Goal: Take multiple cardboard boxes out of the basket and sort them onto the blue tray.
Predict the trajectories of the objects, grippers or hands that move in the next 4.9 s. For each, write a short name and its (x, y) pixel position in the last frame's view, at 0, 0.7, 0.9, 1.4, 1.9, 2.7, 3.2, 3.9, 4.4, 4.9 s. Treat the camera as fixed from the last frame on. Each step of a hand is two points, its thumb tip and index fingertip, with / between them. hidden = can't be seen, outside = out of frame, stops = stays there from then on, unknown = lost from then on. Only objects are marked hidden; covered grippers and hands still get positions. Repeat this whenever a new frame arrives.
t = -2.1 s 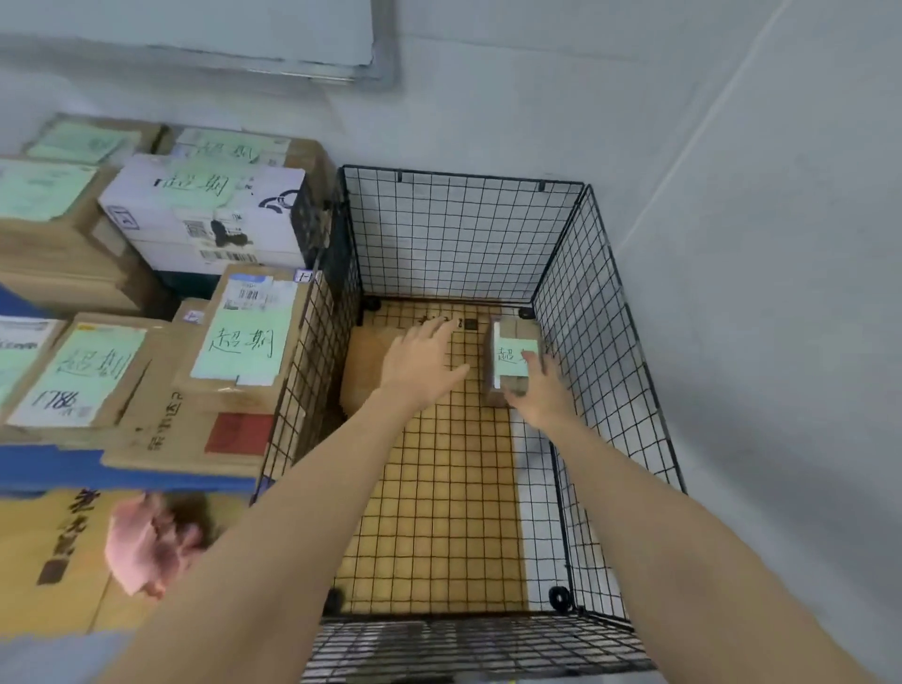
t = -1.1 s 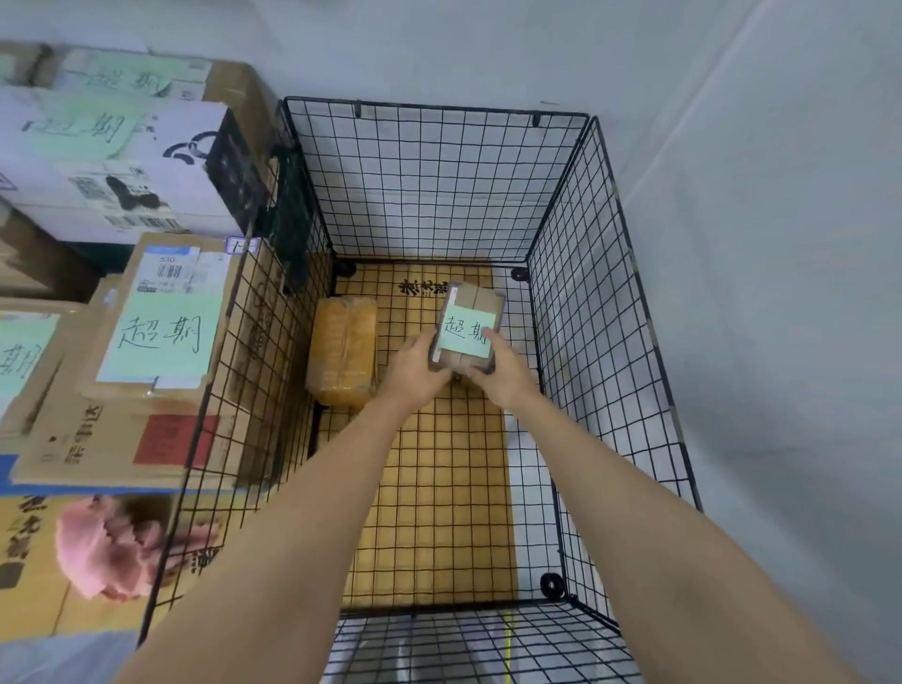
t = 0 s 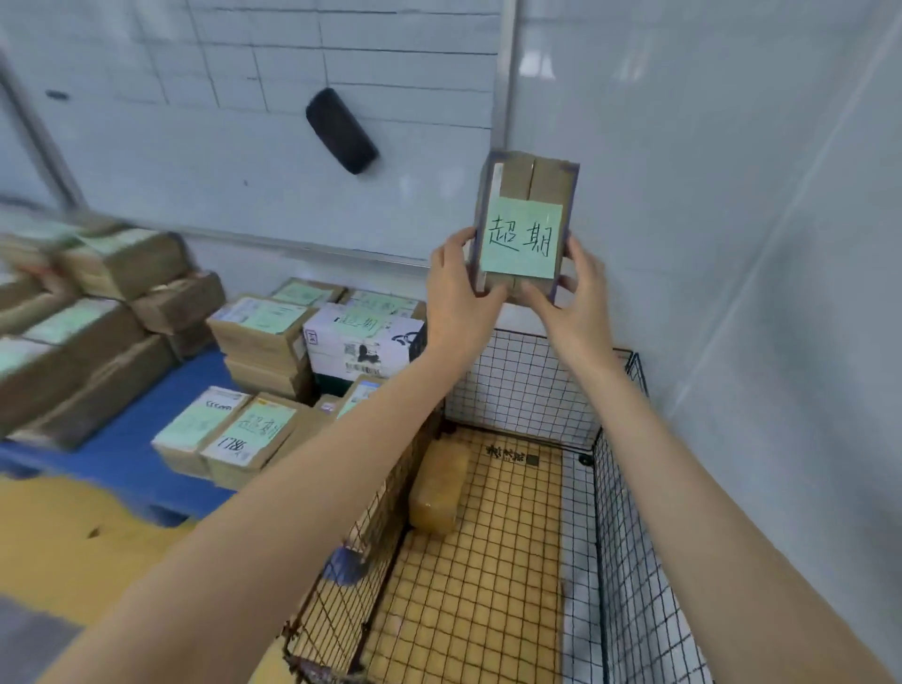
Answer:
small brown cardboard box with green note: (524, 228) (307, 186) (240, 184) (190, 276) (249, 390) (318, 413) (303, 409) (295, 405) stops
left hand: (505, 282)/(476, 231) (284, 252)/(240, 173) (205, 252)/(165, 174) (128, 322)/(114, 256) (196, 415)/(200, 368) (269, 422)/(280, 383) (264, 389)/(288, 360) (456, 401)/(452, 354) (469, 454)/(456, 415) (456, 503)/(444, 458)
right hand: (519, 283)/(561, 231) (298, 257)/(348, 176) (246, 229)/(279, 170) (169, 308)/(216, 250) (238, 379)/(273, 331) (308, 381)/(334, 346) (327, 397)/(346, 357) (491, 427)/(512, 382) (489, 471)/(505, 433) (493, 503)/(510, 471)

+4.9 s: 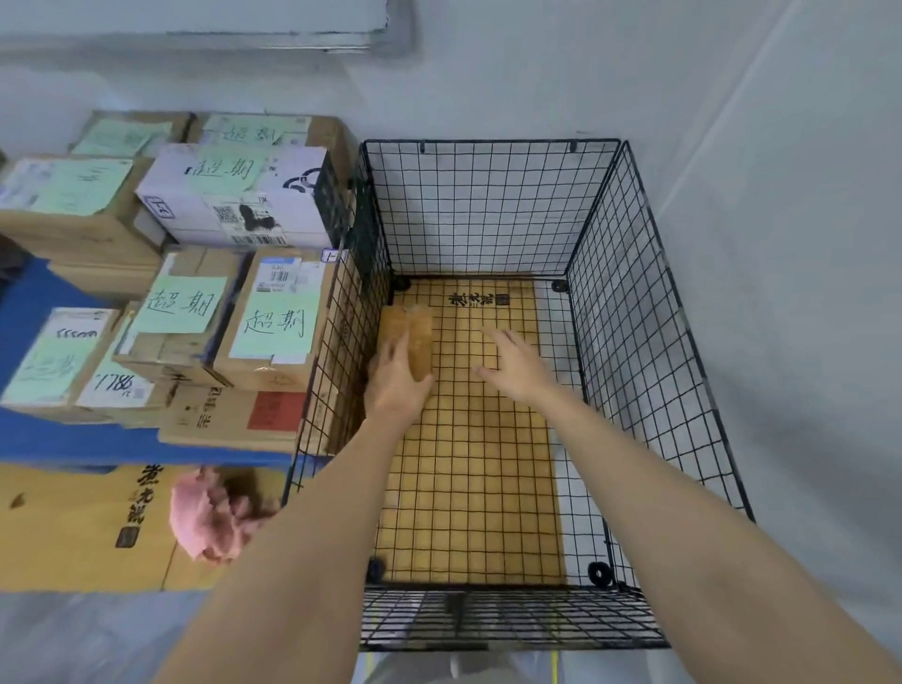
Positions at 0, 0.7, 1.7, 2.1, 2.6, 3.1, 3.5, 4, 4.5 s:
yellow tape-wrapped box: (406, 343) (424, 349) (455, 124) outside outside hidden hidden hidden outside
left hand: (430, 376)/(404, 328) (443, 369)/(403, 331) (516, 198)/(421, 83) (586, 77)/outside unknown
right hand: (471, 366)/(484, 325) (453, 383)/(453, 335) (475, 220)/(504, 121) (485, 141)/outside outside unknown

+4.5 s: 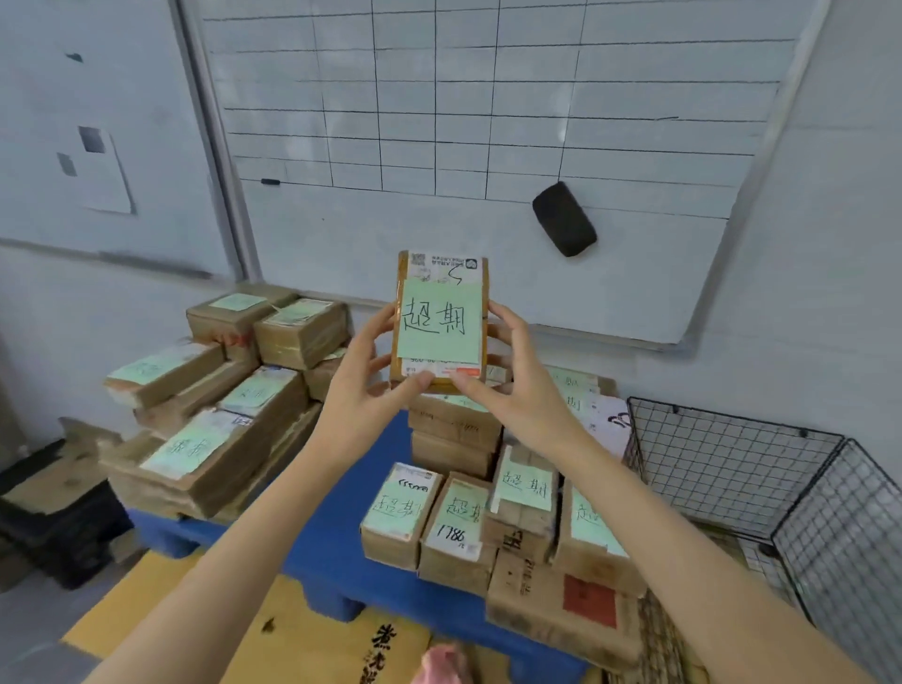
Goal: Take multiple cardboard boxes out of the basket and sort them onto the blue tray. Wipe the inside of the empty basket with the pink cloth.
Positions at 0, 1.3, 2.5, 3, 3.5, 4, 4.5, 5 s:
yellow tape-wrapped box: (441, 320) (449, 474) (457, 479) stops
pink cloth: (443, 667) (443, 667) (443, 667) (443, 667) (443, 667) outside outside outside
left hand: (432, 369)/(400, 304) (434, 485)/(423, 448) (445, 487)/(435, 443) (435, 504)/(431, 460) (386, 658)/(376, 579) outside/(351, 655) outside/(346, 658) outside/(336, 670)
right hand: (448, 372)/(486, 299) (489, 478)/(505, 438) (491, 492)/(512, 457) (495, 530)/(519, 484) (461, 668)/(475, 594) outside/(432, 658) outside/(425, 670) outside/(428, 679)

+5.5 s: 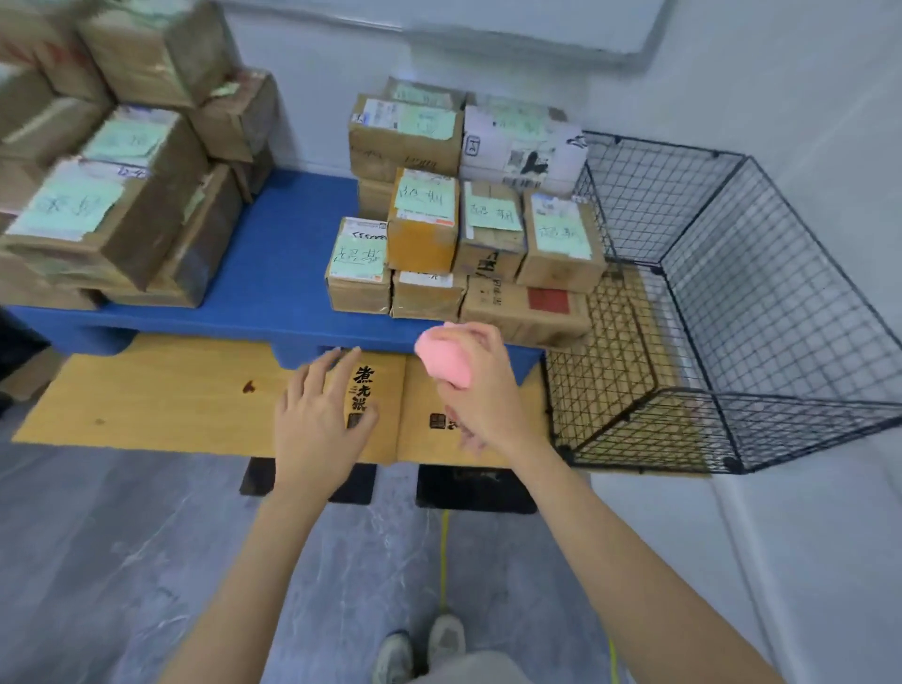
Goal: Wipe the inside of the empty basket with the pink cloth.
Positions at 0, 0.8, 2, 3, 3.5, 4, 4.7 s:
pink cloth: (445, 357) (774, 383) (721, 389) (733, 392) (681, 388) (851, 401) (850, 400)
left hand: (372, 401)/(353, 355) (657, 405)/(663, 361) stops
right hand: (444, 385)/(433, 336) (786, 420)/(807, 365) (743, 402)/(744, 367) (752, 411)/(758, 368) (699, 410)/(701, 372) (856, 417)/(864, 382) (864, 420)/(873, 382)

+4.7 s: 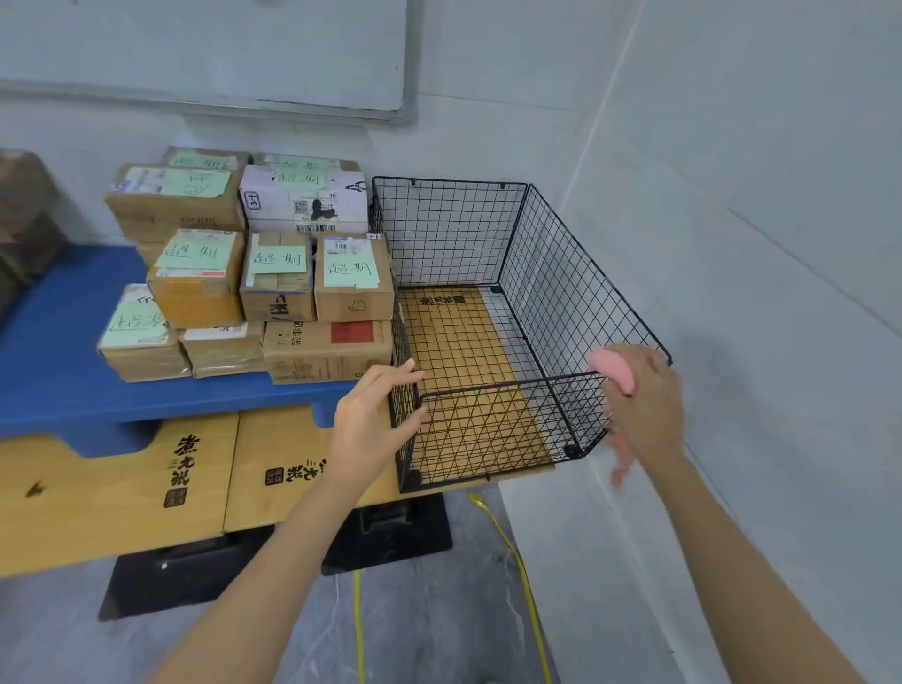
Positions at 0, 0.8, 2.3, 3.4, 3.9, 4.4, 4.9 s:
pink cloth: (613, 371) (647, 363) (461, 383) (503, 359) (445, 415) (455, 404) (424, 453)
left hand: (423, 409)/(421, 373) (457, 373)/(456, 354) (436, 404)/(403, 349) (422, 404)/(406, 357) (438, 382)/(409, 359) (438, 386)/(412, 356) (432, 373)/(405, 348)
right hand: (609, 385)/(609, 352) (637, 379)/(637, 346) (464, 401)/(433, 363) (505, 376)/(475, 372) (448, 442)/(419, 422) (455, 421)/(433, 412) (426, 469)/(410, 463)

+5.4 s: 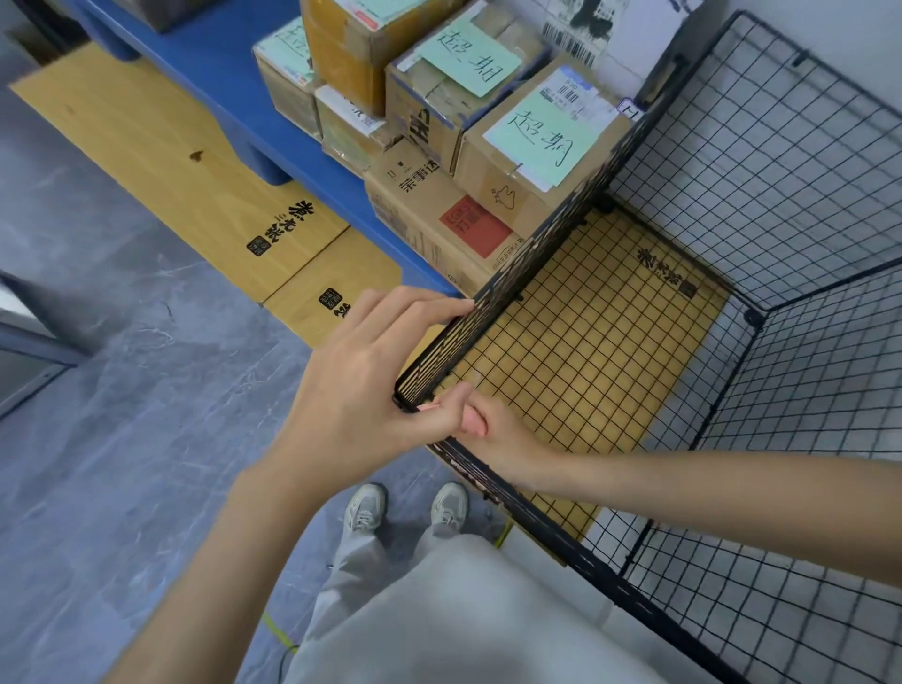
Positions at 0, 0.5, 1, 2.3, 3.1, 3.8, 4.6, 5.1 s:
pink cloth: (469, 419) (492, 427) (461, 418) (532, 470) (563, 487) (532, 483) (674, 588) (513, 477)
left hand: (466, 380)/(468, 308) (473, 384)/(465, 307) (515, 383)/(529, 323) (455, 377)/(499, 358) (457, 376)/(491, 370) stops
right hand: (431, 435)/(428, 409) (464, 441)/(450, 402) (442, 449)/(439, 422) (508, 487)/(500, 443) (544, 504)/(534, 457) (513, 499)/(510, 468) (645, 598)/(647, 587) (503, 495)/(499, 471)

